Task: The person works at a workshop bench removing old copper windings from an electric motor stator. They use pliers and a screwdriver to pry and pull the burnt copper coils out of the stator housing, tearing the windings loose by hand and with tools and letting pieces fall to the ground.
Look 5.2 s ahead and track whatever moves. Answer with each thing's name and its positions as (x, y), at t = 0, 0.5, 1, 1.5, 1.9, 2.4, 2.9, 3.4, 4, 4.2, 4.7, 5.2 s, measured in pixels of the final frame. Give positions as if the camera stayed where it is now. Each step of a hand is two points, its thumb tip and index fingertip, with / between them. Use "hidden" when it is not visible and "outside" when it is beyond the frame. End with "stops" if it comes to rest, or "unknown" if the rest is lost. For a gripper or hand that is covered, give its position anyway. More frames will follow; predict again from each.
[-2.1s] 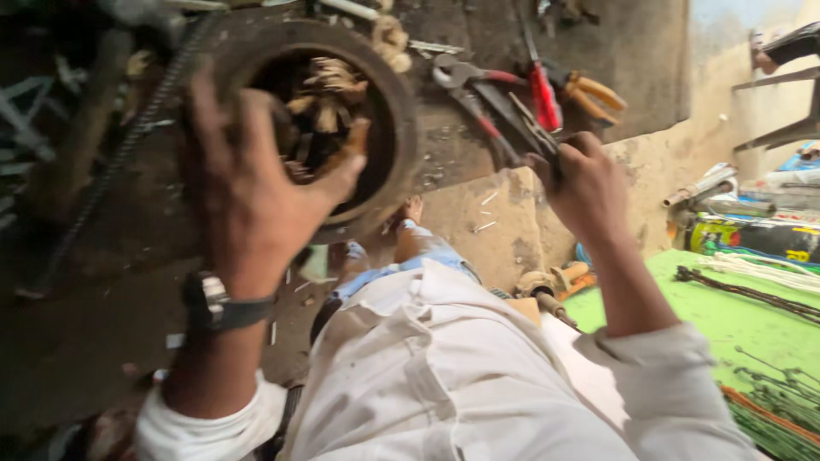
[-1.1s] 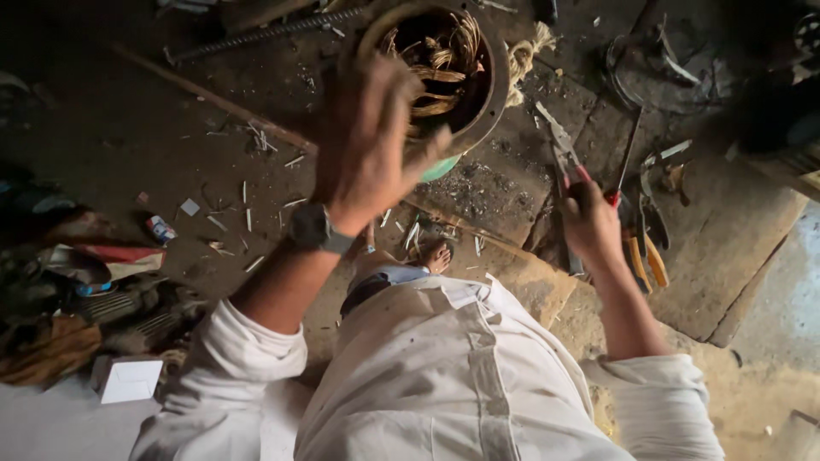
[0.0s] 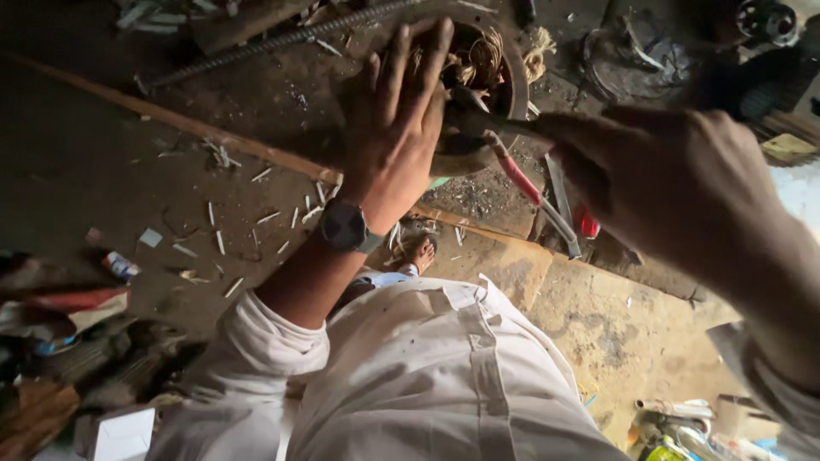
green motor stator housing with copper windings: (455, 96) (452, 97) (453, 110) (453, 110) (453, 110) (455, 99) (448, 95) (425, 106) (449, 94) (455, 92) stops
red-handled cutting pliers: (506, 147) (471, 114) (495, 136) (494, 140) (482, 113) (565, 172) (562, 158) (625, 201) (597, 190) (562, 160) (504, 135) (506, 136)
left hand: (418, 128)/(432, 73) (417, 134)/(431, 84) (534, 205)/(565, 163) (535, 210)/(537, 200) (504, 187)/(529, 150) (462, 109)/outside (425, 90)/(431, 2) (504, 89)/(503, 70) (435, 147)/(449, 14) (449, 148)/(473, 10) (449, 115)/(458, 24) (449, 136)/(450, 35)
right hand: (552, 147)/(535, 127) (527, 157)/(513, 113) (553, 231)/(549, 228) (521, 276)/(533, 266) (534, 236)/(545, 209) (599, 218)/(631, 222) (572, 180)/(589, 192) (630, 248)/(628, 255) (633, 244)/(649, 225) (620, 212)/(627, 180) (567, 169)/(562, 142) (545, 90)/(544, 82)

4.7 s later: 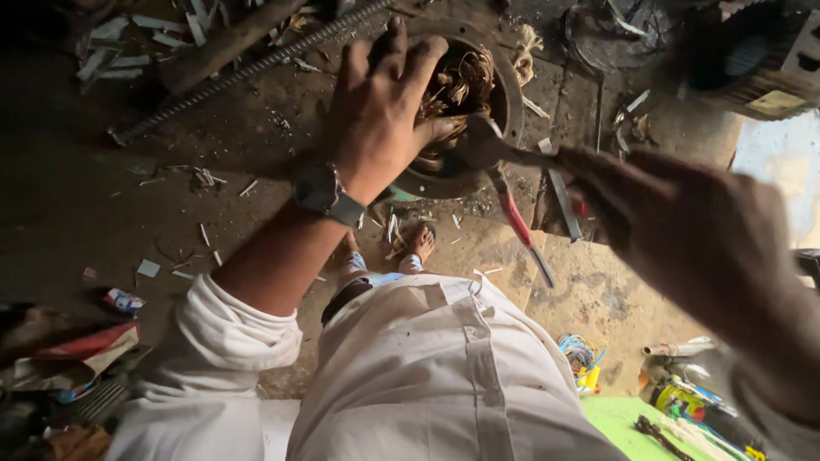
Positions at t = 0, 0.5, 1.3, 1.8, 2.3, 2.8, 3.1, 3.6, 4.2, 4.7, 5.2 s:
green motor stator housing with copper windings: (446, 113) (448, 114) (433, 114) (433, 114) (433, 114) (433, 114) (448, 111) (441, 108) (442, 110) (446, 112) (427, 119)
red-handled cutting pliers: (506, 166) (504, 150) (499, 164) (487, 154) (482, 152) (482, 142) (507, 151) (547, 187) (556, 186) (573, 199) (505, 171)
left hand: (440, 132)/(439, 44) (443, 152)/(433, 55) (534, 218)/(568, 164) (533, 229)/(549, 192) (526, 230)/(540, 195) (532, 210)/(540, 188) (460, 159)/(441, 84) (424, 128)/(407, 34) (420, 71)/(509, 45) (470, 84)/(502, 41) (424, 164)/(436, 66)
right hand: (572, 190)/(563, 160) (536, 98)/(533, 86) (553, 227)/(555, 235) (531, 252)/(506, 278) (523, 257)/(499, 279) (527, 260)/(541, 275) (553, 196)/(581, 153) (611, 208)/(641, 193) (601, 226)/(616, 216) (607, 237)/(608, 201) (556, 198)/(555, 197)

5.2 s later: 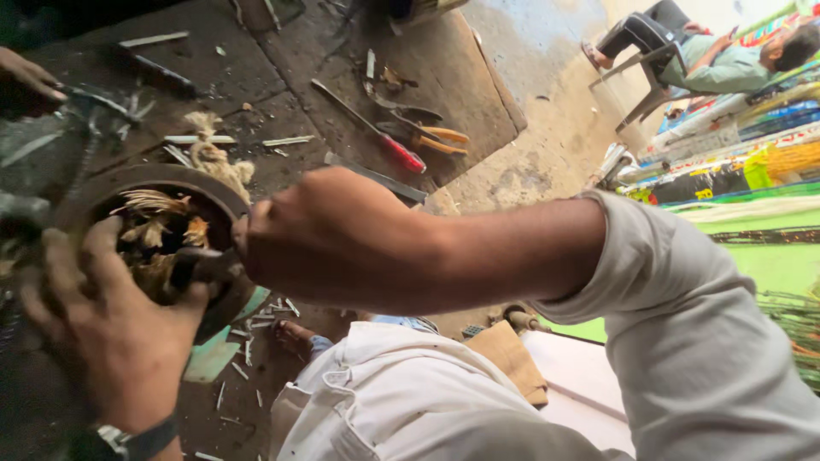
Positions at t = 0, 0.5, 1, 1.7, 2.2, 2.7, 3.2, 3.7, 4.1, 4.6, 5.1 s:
green motor stator housing with copper windings: (160, 256) (157, 253) (159, 256) (159, 256) (159, 256) (159, 256) (169, 256) (172, 246) (170, 248) (179, 245) (159, 237)
red-handled cutting pliers: (220, 266) (270, 284) (263, 278) (286, 294) (284, 289) (253, 255) (215, 228) (344, 132) (358, 93) (366, 114) (366, 114)
left hand: (202, 286)/(107, 224) (207, 281)/(103, 228) (290, 313)/(216, 247) (307, 265)/(271, 233) (308, 255)/(277, 232) (297, 260)/(284, 241) (199, 271)/(60, 219) (172, 266)/(48, 226) (163, 265)/(43, 232) (200, 316)/(124, 310) (229, 308)/(168, 286)
right hand: (286, 245)/(290, 240) (205, 242)/(209, 240) (282, 261)/(280, 235) (276, 261)/(293, 266) (280, 307)/(314, 346) (295, 296)/(336, 302) (255, 214)/(258, 182) (350, 106)/(377, 97) (394, 104)/(381, 92) (393, 144)/(392, 122) (336, 206)/(320, 178)

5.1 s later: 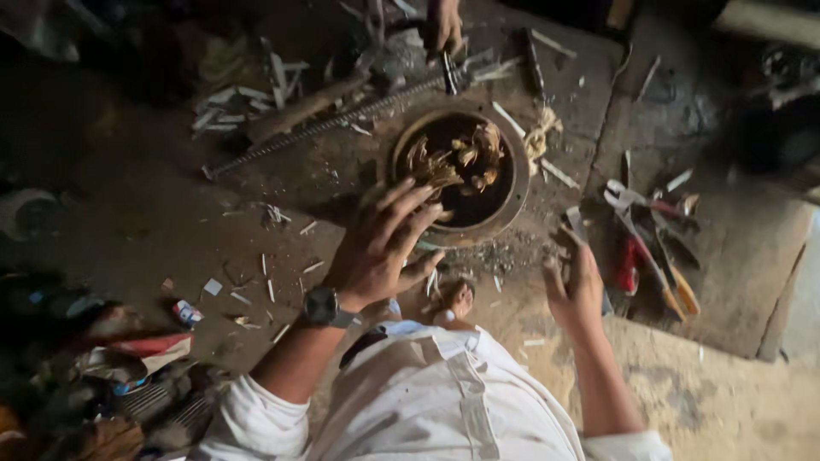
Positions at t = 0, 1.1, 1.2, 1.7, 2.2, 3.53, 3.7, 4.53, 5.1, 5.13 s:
green motor stator housing with copper windings: (457, 173) (459, 128) (459, 117) (448, 131) (421, 169) hidden hidden (447, 185) (441, 207) (442, 210)
left hand: (438, 250)/(433, 204) (453, 181)/(450, 150) (460, 141)/(452, 116) (410, 104)/(391, 84) (341, 170)/(331, 164) unknown
right hand: (550, 260)/(562, 231) (524, 144)/(555, 94) (526, 106)/(553, 59) (513, 139)/(472, 132) (492, 169)/(476, 172) (606, 290)/(612, 279) (602, 285)/(609, 271) (502, 211)/(515, 178) (501, 254)/(513, 230) (501, 259)/(512, 234)

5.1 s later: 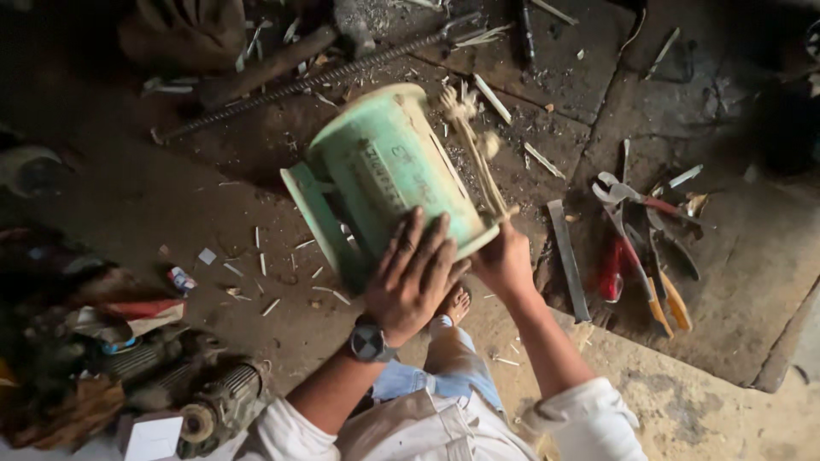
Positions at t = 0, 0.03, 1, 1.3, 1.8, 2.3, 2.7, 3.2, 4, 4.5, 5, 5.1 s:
green motor stator housing with copper windings: (391, 186) (391, 189) (445, 111) (421, 116) (429, 124) (435, 176) (433, 163) stops
right hand: (469, 244)/(485, 218) (468, 249)/(483, 222) (522, 157)/(511, 155) (456, 204)/(457, 199) (423, 231)/(446, 237) (412, 290)/(428, 287) (507, 303)/(512, 287) (554, 304)/(558, 298) (571, 316)/(576, 308) (511, 296)/(541, 295) (510, 291)/(540, 285) (511, 292)/(539, 288)

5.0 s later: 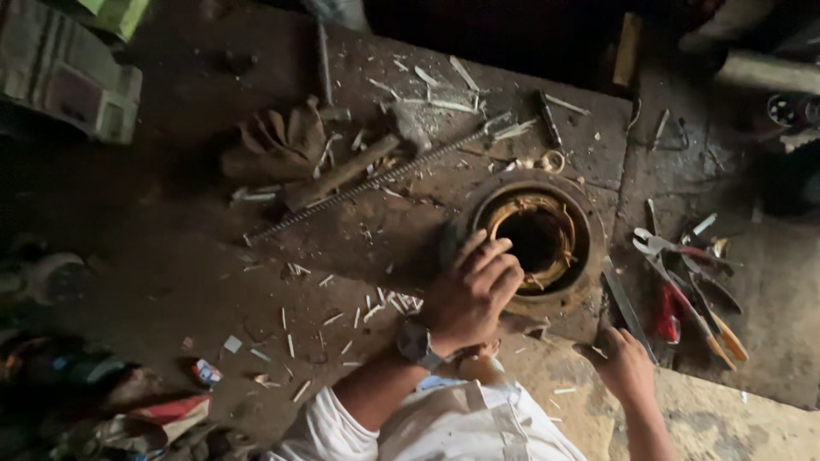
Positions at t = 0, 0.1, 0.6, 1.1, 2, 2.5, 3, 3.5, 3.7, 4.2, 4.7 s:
left hand: (506, 291)/(517, 271) (505, 290)/(518, 269) (519, 307)/(515, 280) (523, 285)/(488, 230) (502, 264)/(480, 229) (496, 260)/(479, 230) (501, 270)/(481, 244) (504, 272)/(490, 243) (509, 272)/(502, 244) stops
right hand: (573, 345)/(599, 335) (574, 345)/(598, 338) (576, 349)/(602, 347) (575, 353)/(604, 352) (578, 352)/(598, 346) (577, 350)/(599, 344) (576, 353)/(599, 348) (577, 351)/(596, 345) (576, 350)/(598, 345) (577, 351)/(603, 350) (577, 352)/(603, 350)

